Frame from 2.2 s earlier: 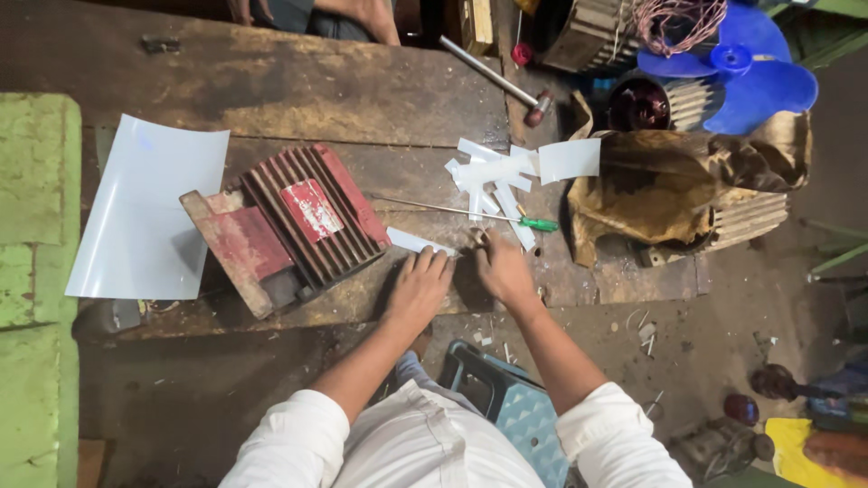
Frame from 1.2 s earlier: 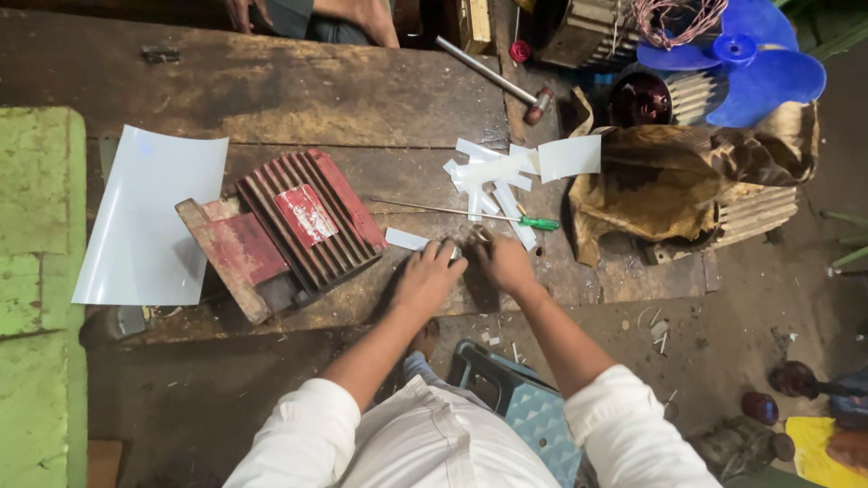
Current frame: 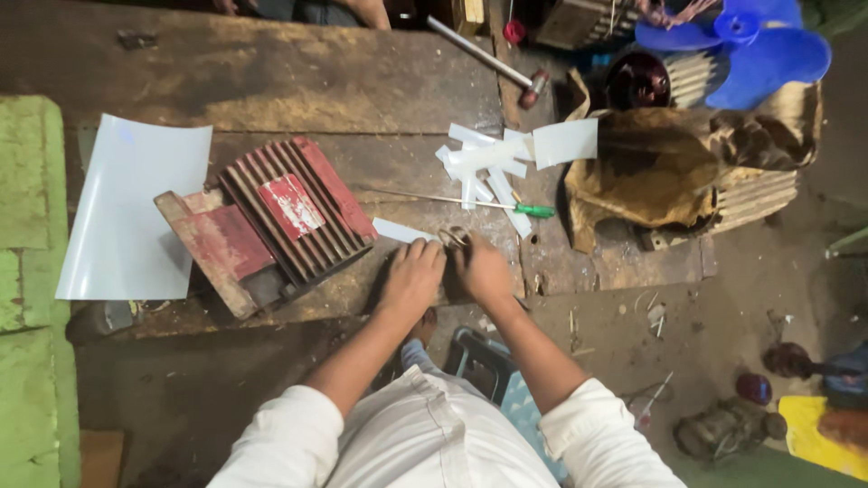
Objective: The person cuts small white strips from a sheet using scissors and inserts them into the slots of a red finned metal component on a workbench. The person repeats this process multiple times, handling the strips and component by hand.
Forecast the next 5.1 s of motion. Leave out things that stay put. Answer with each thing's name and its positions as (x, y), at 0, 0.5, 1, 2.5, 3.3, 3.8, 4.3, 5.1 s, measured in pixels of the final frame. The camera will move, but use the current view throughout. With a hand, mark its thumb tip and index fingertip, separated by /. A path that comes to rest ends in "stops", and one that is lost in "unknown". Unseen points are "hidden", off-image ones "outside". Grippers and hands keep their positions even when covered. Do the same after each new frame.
gold-handled scissors: (457, 240) (455, 235) (456, 228) (476, 225) stops
small white strip: (406, 233) (410, 230) (424, 227) hidden hidden hidden hidden hidden
left hand: (437, 269)/(441, 251) (437, 273)/(444, 239) (454, 265)/(461, 247) (240, 221)/(220, 193) (234, 225)/(212, 200) (226, 179)/(230, 181) (228, 178)/(237, 185) (231, 180)/(227, 182)
right hand: (452, 244)/(465, 236) (453, 239)/(461, 231) (466, 234)/(467, 223) (309, 289)/(312, 285) (309, 310)/(315, 303) (295, 309)/(303, 299) (297, 292)/(318, 286) (296, 287)/(310, 273)

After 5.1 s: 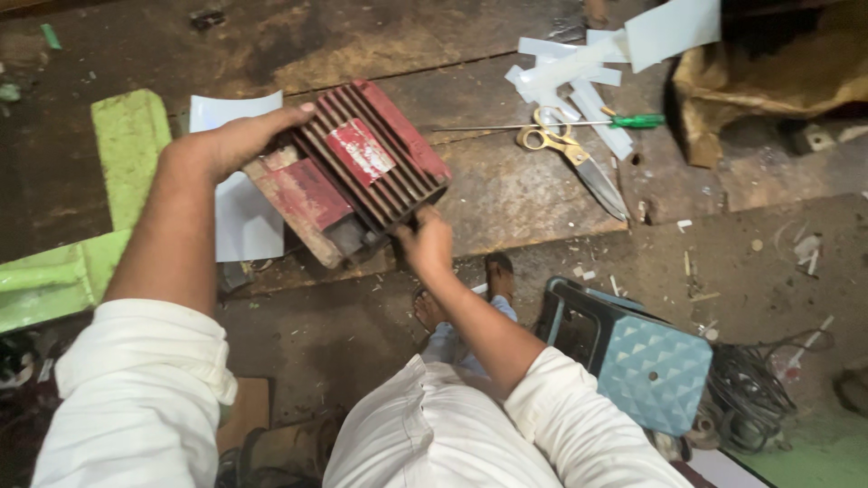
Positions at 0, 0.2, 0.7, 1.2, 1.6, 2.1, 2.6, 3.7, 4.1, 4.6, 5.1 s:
red finned metal motor housing: (349, 171) (347, 172) (355, 169) (412, 129) (414, 131) (387, 165) (394, 154) (378, 133) stops
small white strip: hidden hidden hidden hidden hidden hidden (723, 36) (634, 194) (669, 181) (640, 208) (590, 247)
left hand: (318, 110)/(315, 121) (275, 86)/(302, 99) (249, 124)/(261, 122) outside outside/(439, 5) (394, 15)/(379, 45) outside/(432, 13) (632, 164)/(610, 149) (657, 186)/(656, 172) (657, 176)/(643, 169) (586, 218)/(574, 209)
right hand: (393, 226)/(405, 211) (389, 242)/(412, 222) (594, 262)/(598, 265) (609, 53)/(622, 32) (619, 48)/(623, 24) (632, 31)/(635, 22) (794, 7)/outside (667, 163)/(669, 150) (697, 192)/(694, 173) (658, 173)/(656, 162) (614, 209)/(612, 205)

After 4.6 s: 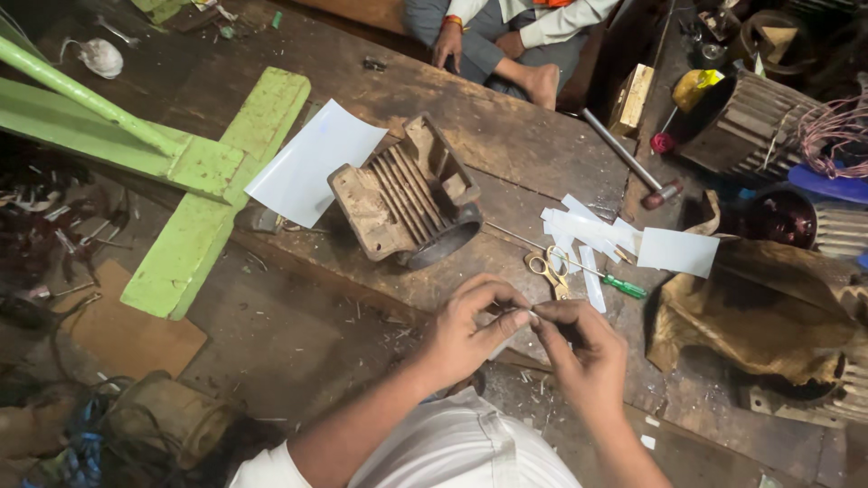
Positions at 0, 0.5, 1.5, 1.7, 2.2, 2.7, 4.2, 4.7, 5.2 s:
gold-handled scissors: (559, 285) (559, 285) (559, 285) (559, 285) (559, 285) (559, 285) (521, 312) (547, 312) (561, 336)
small white strip: (507, 336) (451, 336) (410, 321) (405, 317) (416, 322) (415, 335) (459, 264) (477, 275) (500, 289)
left hand: (521, 315)/(518, 306) (457, 311)/(458, 305) (377, 324)/(393, 290) (394, 315)/(400, 302) (407, 312)/(410, 306) (420, 312)/(420, 306) (472, 309)/(487, 286) (482, 295)/(501, 289) (486, 284)/(486, 272)
right hand: (537, 322)/(539, 314) (484, 322)/(480, 315) (438, 328)/(448, 311) (416, 329)/(422, 320) (422, 324)/(431, 322) (439, 337)/(447, 328) (506, 296)/(505, 276) (513, 285)/(519, 290) (504, 298)/(513, 294)

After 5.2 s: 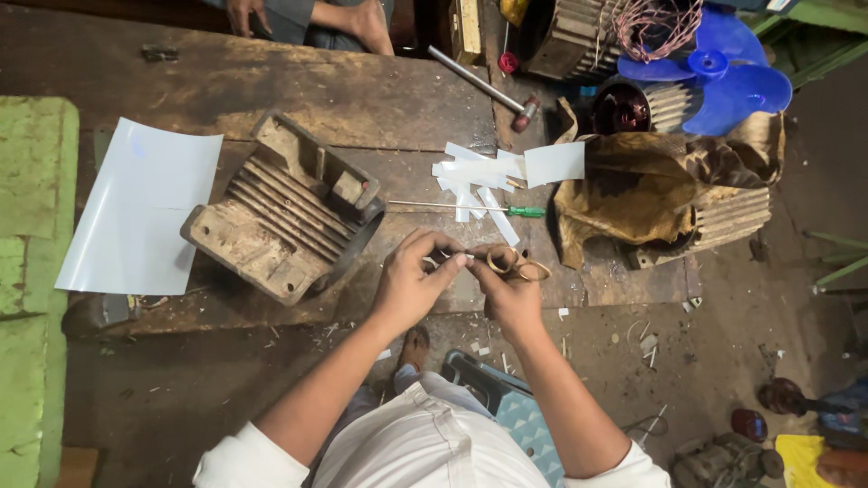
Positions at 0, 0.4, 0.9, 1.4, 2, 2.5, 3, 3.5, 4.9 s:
red finned metal motor housing: (285, 207) (285, 207) (285, 207) (285, 207) (285, 207) (316, 199) (306, 203) (303, 204) (284, 214)
gold-handled scissors: (514, 270) (486, 250) (458, 266) (460, 248) (479, 237) stops
small white strip: (468, 258) (402, 246) (405, 256) (407, 257) (444, 238) (379, 260) (352, 256) hidden hidden
left hand: (460, 261)/(452, 249) (451, 258)/(453, 249) (430, 294)/(441, 267) (441, 288)/(449, 273) (440, 235)/(434, 220) (331, 194)/(314, 172) (317, 201)/(296, 182) (317, 202)/(295, 184) (269, 171)/(267, 196)
right hand: (470, 263)/(476, 257) (470, 250)/(484, 238) (450, 272)/(450, 255) (452, 250)/(456, 237) (447, 257)/(458, 230) (374, 266)/(376, 250) (358, 260)/(359, 250) (351, 249)/(352, 247) (350, 265)/(353, 256)

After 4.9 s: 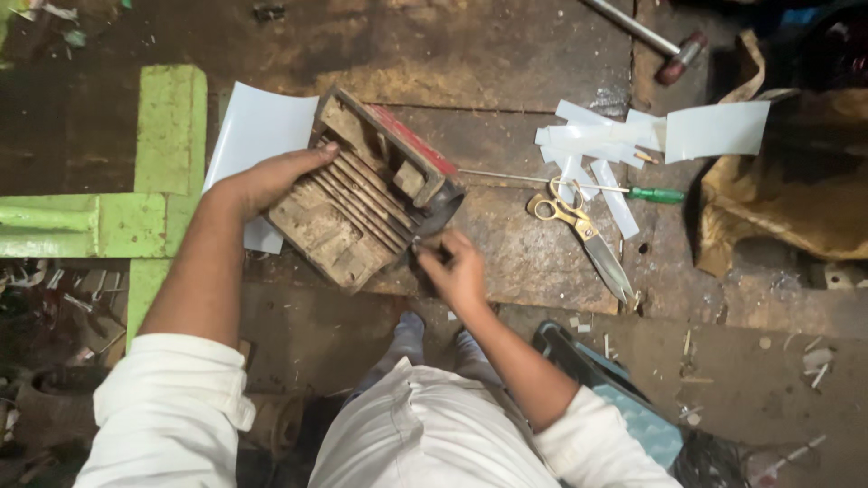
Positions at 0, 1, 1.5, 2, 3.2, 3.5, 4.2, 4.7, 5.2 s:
small white strip: hidden hidden hidden hidden (613, 163) (565, 206) (511, 336) (502, 363) (467, 353)
left hand: (334, 149)/(341, 172) (335, 151)/(336, 166) (329, 151)/(330, 155) (291, 141)/(285, 143) (536, 283)/(521, 249) (541, 210)/(525, 203) (496, 335)/(501, 320) (495, 352)/(499, 343) (450, 360)/(446, 337)
right hand: (420, 253)/(425, 242) (413, 242)/(430, 217) (579, 177)/(582, 164) (610, 192)/(625, 177) (645, 184)/(672, 154) (622, 210)/(630, 183) (528, 349)/(525, 336) (526, 358)/(533, 353) (498, 346)/(500, 333)

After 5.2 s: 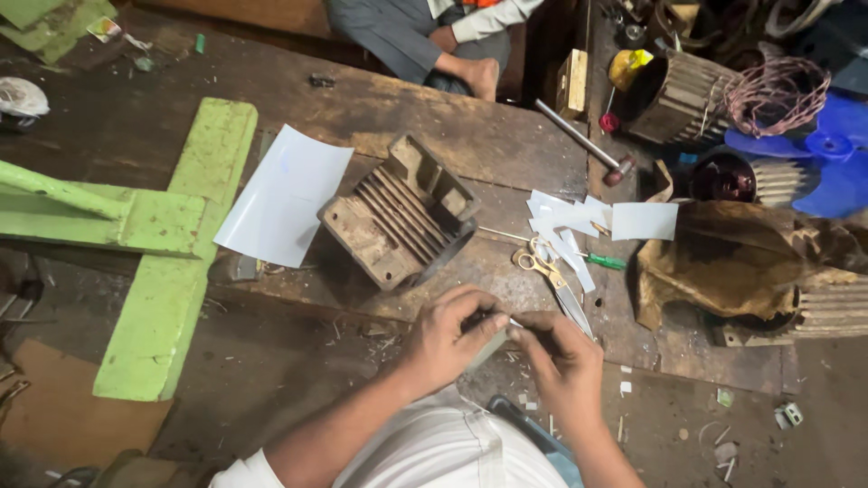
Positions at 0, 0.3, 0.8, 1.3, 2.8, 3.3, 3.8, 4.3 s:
gold-handled scissors: (555, 278) (555, 278) (555, 278) (555, 278) (555, 278) (553, 272) (538, 284) (531, 294)
small white strip: (505, 329) (489, 325) (450, 337) (459, 325) (513, 318) (480, 264) (488, 260) (489, 259)
left hand: (505, 320)/(496, 310) (491, 340)/(491, 310) (444, 352)/(450, 323) (446, 323)/(451, 312) (522, 300)/(522, 292) (507, 297)/(511, 286) (502, 299)/(518, 270) (511, 295)/(520, 279)
right hand: (521, 333)/(524, 322) (503, 331)/(507, 326) (484, 339)/(489, 330) (477, 341)/(480, 325) (532, 311)/(534, 308) (539, 274)/(554, 257) (522, 278)/(531, 273) (531, 283)/(530, 273)

